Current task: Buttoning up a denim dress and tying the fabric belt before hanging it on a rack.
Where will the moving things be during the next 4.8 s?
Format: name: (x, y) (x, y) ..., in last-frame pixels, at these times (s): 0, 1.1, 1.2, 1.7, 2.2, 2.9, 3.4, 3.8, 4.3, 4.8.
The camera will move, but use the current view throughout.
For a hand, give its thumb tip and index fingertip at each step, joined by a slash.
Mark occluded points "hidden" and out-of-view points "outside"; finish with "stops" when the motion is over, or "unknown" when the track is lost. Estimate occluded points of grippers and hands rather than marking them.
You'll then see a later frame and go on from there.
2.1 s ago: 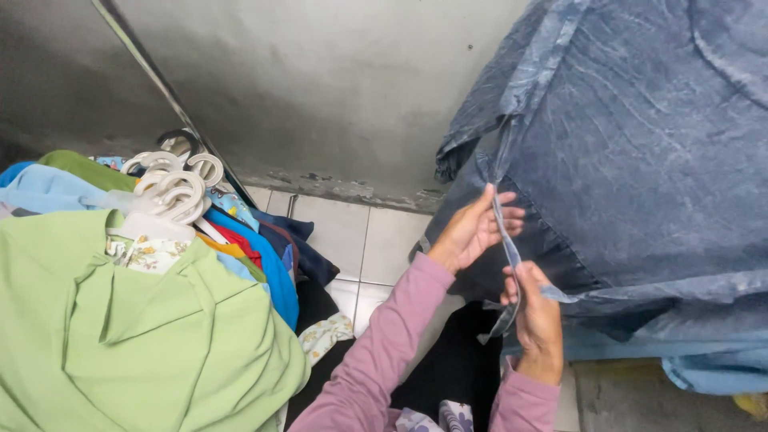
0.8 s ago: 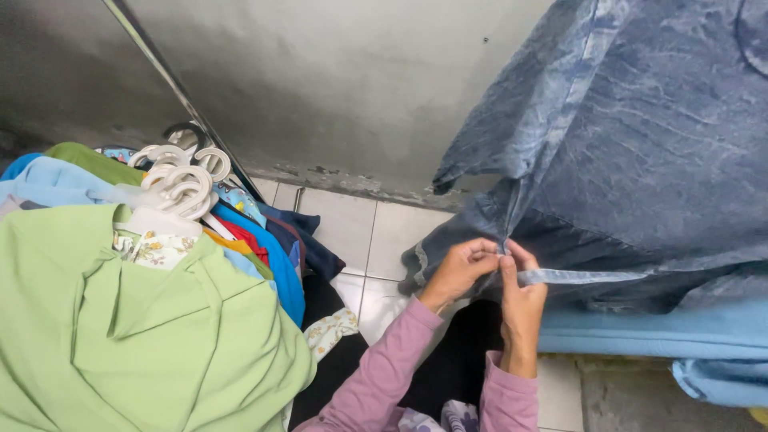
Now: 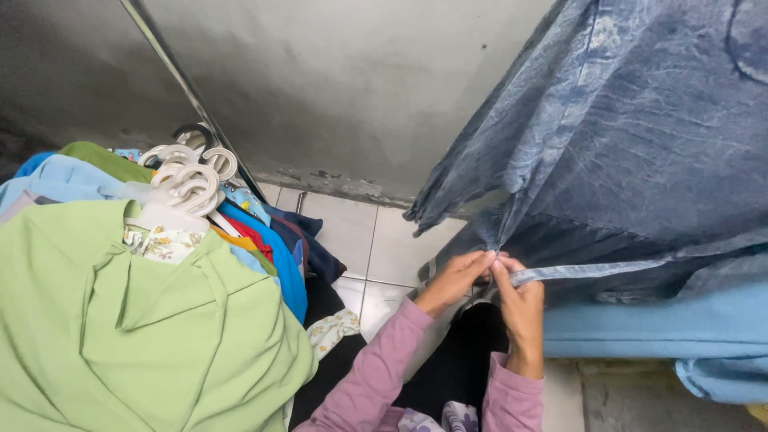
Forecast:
blue denim dress with waist ties: (630, 158) (610, 168) (611, 170) (602, 166) (604, 164) (613, 166) (613, 166) (607, 168) (593, 164) (576, 166)
left hand: (487, 258)/(497, 265) (505, 291)/(493, 262) (499, 289)/(488, 266) (482, 266)/(478, 271) (509, 267)/(507, 263) (480, 272)/(473, 257) (484, 274)/(478, 273) (473, 277)/(466, 278) (468, 271)/(467, 271) (457, 186)/(479, 195)
right hand: (497, 263)/(490, 258) (449, 301)/(449, 277) (450, 302)/(450, 283) (574, 272)/(552, 252) (526, 261)/(505, 246) (551, 266)/(539, 254) (552, 266)/(539, 260) (519, 260)/(505, 251) (484, 256)/(493, 244) (479, 256)/(480, 245)

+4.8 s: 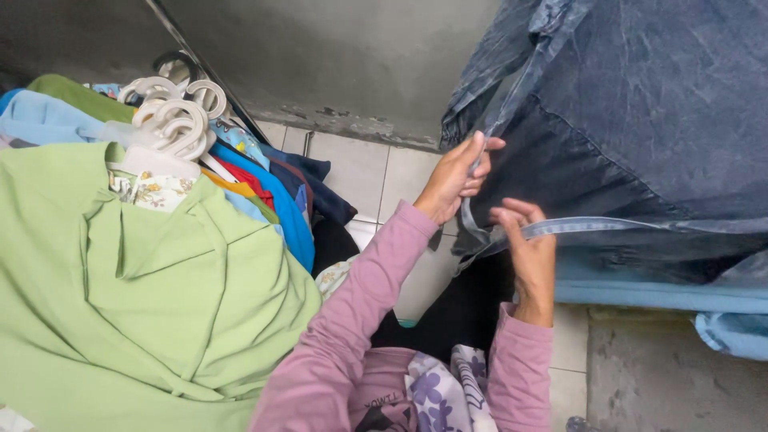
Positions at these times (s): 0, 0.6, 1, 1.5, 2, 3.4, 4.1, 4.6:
blue denim dress with waist ties: (626, 114) (634, 113) (646, 115) (660, 136) (664, 128) (680, 132) stops
left hand: (481, 136)/(506, 148) (489, 171)/(499, 167) (492, 172)/(496, 170) (496, 171)/(497, 170) (488, 169)/(491, 174) (519, 200)/(525, 197) (553, 234)/(538, 229) (542, 212)/(543, 207)
right hand: (499, 216)/(501, 204) (616, 253)/(603, 231) (558, 238)/(555, 224) (565, 254)/(574, 243) (564, 247)/(565, 235) (579, 253)/(570, 236) (501, 248)/(498, 241) (513, 252)/(504, 252)

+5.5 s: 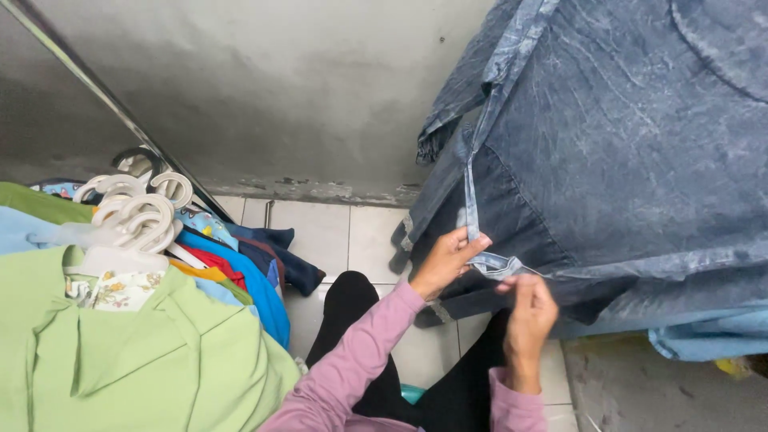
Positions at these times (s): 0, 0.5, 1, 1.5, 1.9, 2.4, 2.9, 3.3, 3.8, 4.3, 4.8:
blue denim dress with waist ties: (594, 162) (598, 167) (594, 157) (603, 156) (610, 157) (623, 159) (613, 163) (609, 160) (608, 166) stops
left hand: (485, 241)/(488, 245) (498, 247)/(503, 240) (488, 236)/(485, 233) (509, 197)/(499, 200) (501, 179)/(468, 140) (518, 151)/(475, 97) (504, 163)/(489, 145) (507, 177)/(491, 161) (508, 187)/(489, 171) (500, 220)/(499, 217) (499, 209)/(497, 222)
right hand: (529, 272)/(512, 277) (494, 270)/(488, 264) (509, 252)/(501, 256) (529, 257)/(519, 254) (550, 264)/(554, 260) (602, 260)/(615, 261) (596, 269)/(614, 278) (548, 246)/(544, 245) (521, 254)/(521, 255) (527, 255)/(526, 250) (519, 243)/(512, 245)

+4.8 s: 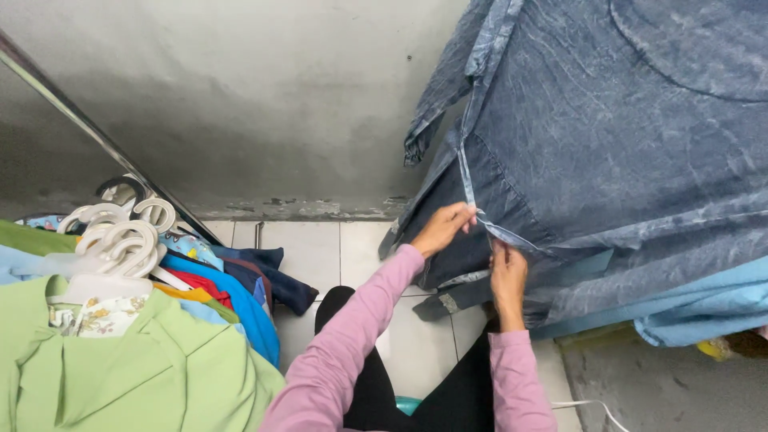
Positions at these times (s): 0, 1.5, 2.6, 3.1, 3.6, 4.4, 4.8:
left hand: (475, 210)/(474, 223) (490, 206)/(488, 220) (466, 193)/(473, 207) (481, 205)/(489, 203) (484, 207)/(492, 204) (486, 219)/(485, 221) (482, 225)/(487, 227)
right hand: (498, 242)/(492, 244) (504, 236)/(508, 229) (539, 259)/(533, 256) (543, 245)/(546, 228) (530, 243)/(529, 228) (506, 229)/(508, 220) (499, 234)/(495, 227)

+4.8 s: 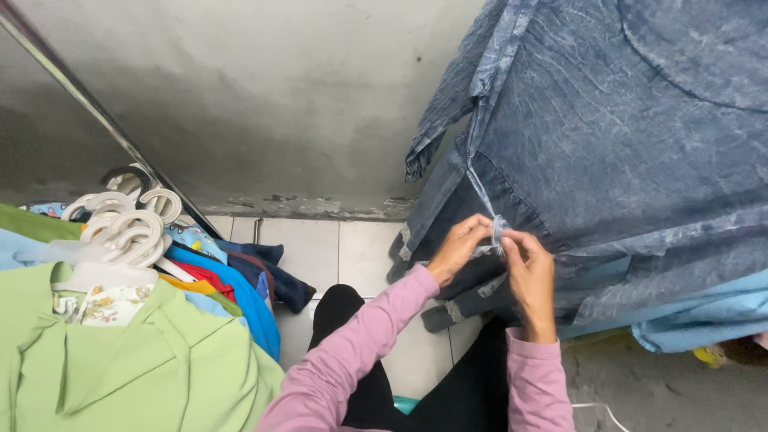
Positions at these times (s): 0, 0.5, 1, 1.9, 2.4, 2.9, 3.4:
blue denim dress with waist ties: (578, 162) (580, 163) (584, 161) (592, 165) (580, 172) (578, 188) (598, 178)
left hand: (492, 229)/(496, 231) (490, 228)/(494, 216) (470, 190)/(470, 182) (495, 147)/(472, 118) (481, 172)/(474, 167) (466, 185)/(474, 191) (466, 166)/(451, 159)
right hand: (508, 237)/(505, 230) (509, 246)/(506, 229) (529, 248)/(533, 240) (592, 244)/(623, 245) (601, 256)/(631, 266) (511, 135)/(537, 85) outside

